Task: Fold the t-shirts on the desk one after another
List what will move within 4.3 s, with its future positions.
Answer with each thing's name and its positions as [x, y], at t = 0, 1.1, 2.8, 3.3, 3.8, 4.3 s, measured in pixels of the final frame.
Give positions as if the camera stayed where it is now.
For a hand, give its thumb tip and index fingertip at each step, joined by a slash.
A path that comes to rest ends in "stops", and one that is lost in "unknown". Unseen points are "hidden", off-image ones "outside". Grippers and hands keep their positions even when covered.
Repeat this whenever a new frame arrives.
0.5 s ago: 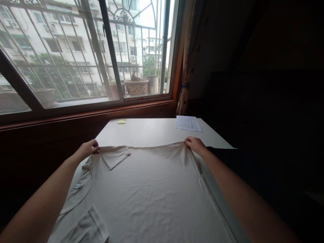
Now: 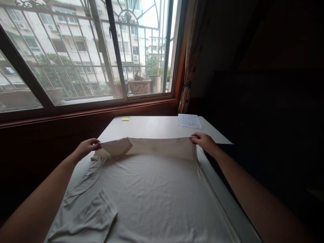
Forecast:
white t-shirt: [147, 190] [145, 204] [147, 207] stops
left hand: [103, 145]/[101, 144] [54, 210]/[58, 204] [66, 227]/[70, 229] outside unknown
right hand: [190, 139]/[190, 138] [239, 214]/[232, 206] [239, 223]/[234, 214] outside/[248, 241] outside [181, 188]/[179, 174]

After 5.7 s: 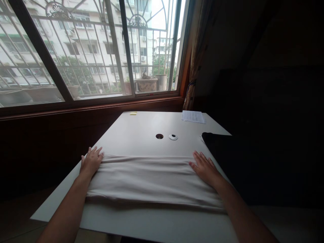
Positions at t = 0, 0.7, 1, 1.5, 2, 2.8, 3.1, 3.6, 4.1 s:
left hand: [102, 153]/[102, 148] [115, 152]/[114, 154] [123, 155]/[125, 150] [146, 183]/[149, 167] [107, 159]/[107, 151] [147, 180]/[148, 166] [138, 178]/[140, 165] [111, 168]/[112, 158] [111, 168]/[113, 158]
right hand: [191, 163]/[193, 154] [188, 167]/[184, 163] [186, 171]/[183, 159] [177, 179]/[172, 163] [181, 173]/[178, 160] [161, 190]/[160, 170] [179, 187]/[175, 169] [205, 174]/[201, 167] [207, 166]/[205, 168]

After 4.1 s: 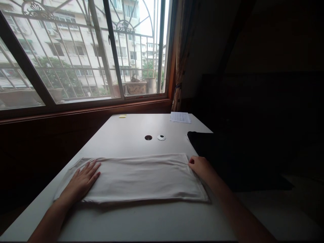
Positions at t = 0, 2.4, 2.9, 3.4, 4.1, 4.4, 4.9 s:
white t-shirt: [138, 179] [133, 178] [134, 177] [133, 177] [133, 177] [134, 176] [159, 183]
left hand: [98, 174]/[100, 163] [73, 175]/[67, 174] [72, 170]/[69, 173] [71, 167]/[66, 166] [72, 167]/[65, 165] [77, 155]/[70, 150] [171, 170]/[177, 154]
right hand: [191, 163]/[190, 165] [179, 159]/[177, 151] [178, 157]/[175, 150] [175, 164]/[170, 158] [175, 159]/[171, 156] [175, 157]/[171, 156] [174, 154]/[168, 156]

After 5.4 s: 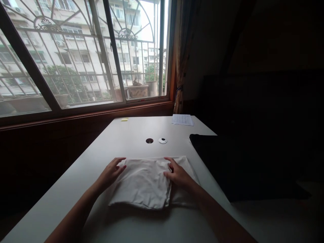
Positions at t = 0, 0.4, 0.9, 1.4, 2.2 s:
white t-shirt: [149, 182] [156, 179] [154, 176] [154, 173] [168, 180]
left hand: [125, 165]/[127, 160] [139, 201]/[143, 178] [139, 197]/[143, 178] [127, 190]/[136, 172] [136, 192]/[146, 186]
right hand: [165, 173]/[164, 159] [172, 160]/[171, 154] [164, 149]/[164, 145] [160, 140]/[161, 135] [188, 164]/[188, 154]

